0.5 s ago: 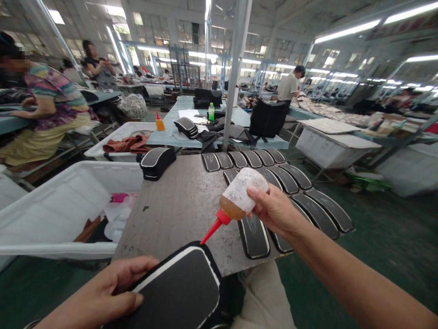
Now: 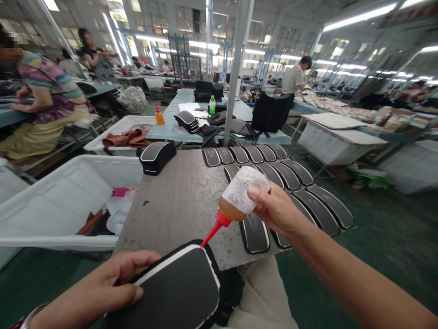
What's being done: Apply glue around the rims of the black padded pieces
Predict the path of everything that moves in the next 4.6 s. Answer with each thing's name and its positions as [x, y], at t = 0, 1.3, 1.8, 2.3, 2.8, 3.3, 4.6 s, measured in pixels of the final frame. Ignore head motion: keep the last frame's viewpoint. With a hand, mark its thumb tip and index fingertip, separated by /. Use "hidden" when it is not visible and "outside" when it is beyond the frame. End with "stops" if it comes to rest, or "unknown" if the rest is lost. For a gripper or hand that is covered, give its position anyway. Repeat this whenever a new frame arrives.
glue bottle with red nozzle: [240, 196] [244, 204] [249, 205] [251, 198] [244, 208] [241, 224] [250, 227]
black padded piece with white rim: [172, 292] [170, 282] [166, 269] [172, 262] [173, 263] [173, 262] [173, 236]
left hand: [146, 292]/[167, 269] [150, 277]/[169, 255] [152, 264]/[164, 243] [165, 261]/[167, 234] [173, 251]/[170, 233] [175, 239]/[175, 229] [155, 232]/[158, 219]
right hand: [247, 191]/[244, 184] [253, 198]/[247, 188] [258, 198]/[254, 194] [257, 191]/[256, 192] [251, 201]/[250, 199] [249, 223]/[248, 207] [257, 228]/[262, 210]

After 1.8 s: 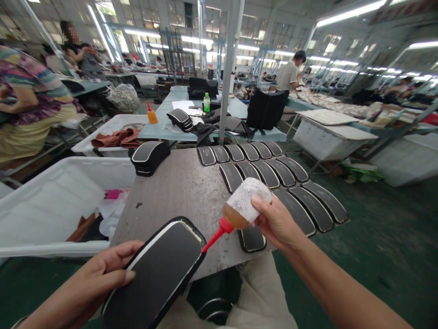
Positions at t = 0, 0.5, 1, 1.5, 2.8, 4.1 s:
glue bottle with red nozzle: [243, 206] [245, 199] [239, 209] [235, 225] [245, 228] [228, 241]
black padded piece with white rim: [157, 276] [164, 268] [165, 269] [165, 269] [167, 239] [168, 232]
left hand: [142, 272]/[155, 248] [156, 268]/[159, 239] [164, 257]/[162, 237] [167, 243]/[166, 233] [147, 237]/[150, 223] [151, 235]/[150, 223]
right hand: [251, 199]/[248, 194] [251, 191]/[250, 191] [245, 202]/[244, 199] [243, 224]/[243, 207] [252, 229]/[257, 210] [238, 235]/[238, 225]

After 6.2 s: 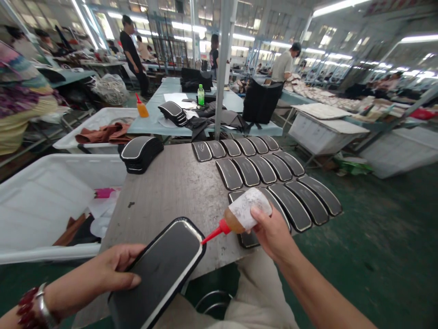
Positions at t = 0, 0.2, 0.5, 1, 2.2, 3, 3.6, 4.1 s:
glue bottle with red nozzle: [245, 212] [246, 211] [248, 209] [242, 221] [231, 266] [224, 257] [218, 229] [221, 234]
black padded piece with white rim: [160, 272] [161, 269] [165, 268] [168, 268] [162, 264] [163, 257] [183, 271] [182, 264]
left hand: [146, 282]/[166, 262] [150, 281]/[170, 257] [156, 278]/[174, 252] [167, 266]/[178, 247] [161, 246]/[161, 240] [156, 249]/[155, 241] [176, 259]/[179, 247] [175, 254]/[178, 242]
right hand: [252, 208]/[250, 200] [252, 207]/[251, 203] [253, 204]/[253, 202] [248, 216]/[248, 211] [239, 283]/[242, 231] [235, 246]/[231, 234] [223, 231]/[229, 210] [225, 237]/[230, 211]

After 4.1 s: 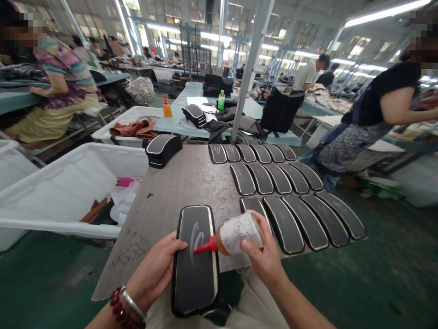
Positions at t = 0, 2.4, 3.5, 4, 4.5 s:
glue bottle with red nozzle: [237, 235] [274, 204] [281, 225] [281, 226] [285, 233]
black padded piece with white rim: [196, 258] [223, 181] stops
black padded piece with white rim: [161, 143] [160, 168] [193, 314] hidden hidden
left hand: [191, 247]/[194, 236] [168, 158]/[168, 164] [169, 322]/[195, 290] unknown
right hand: [242, 238]/[247, 214] [278, 202]/[279, 200] [291, 216]/[284, 207] [291, 217]/[283, 204] [296, 223]/[286, 212]

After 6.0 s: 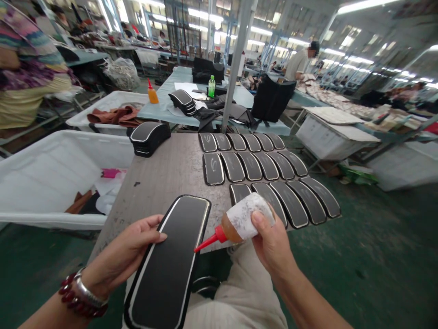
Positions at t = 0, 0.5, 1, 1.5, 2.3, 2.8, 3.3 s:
glue bottle with red nozzle: [244, 219] [239, 236] [243, 230] [250, 223] [234, 232] [243, 215] [249, 211]
black padded piece with white rim: [170, 260] [167, 250] [165, 234] [177, 222] [171, 216] [172, 210] [172, 211]
left hand: [173, 237]/[180, 221] [166, 228]/[165, 216] [152, 219]/[151, 210] [157, 221]/[159, 208] [157, 219]/[156, 207] [175, 226]/[174, 223] [178, 188]/[176, 187]
right hand: [254, 212]/[253, 201] [248, 237]/[247, 208] [252, 228]/[253, 205] [260, 221]/[263, 208] [246, 220]/[243, 215] [249, 207]/[249, 208] [254, 204]/[254, 203]

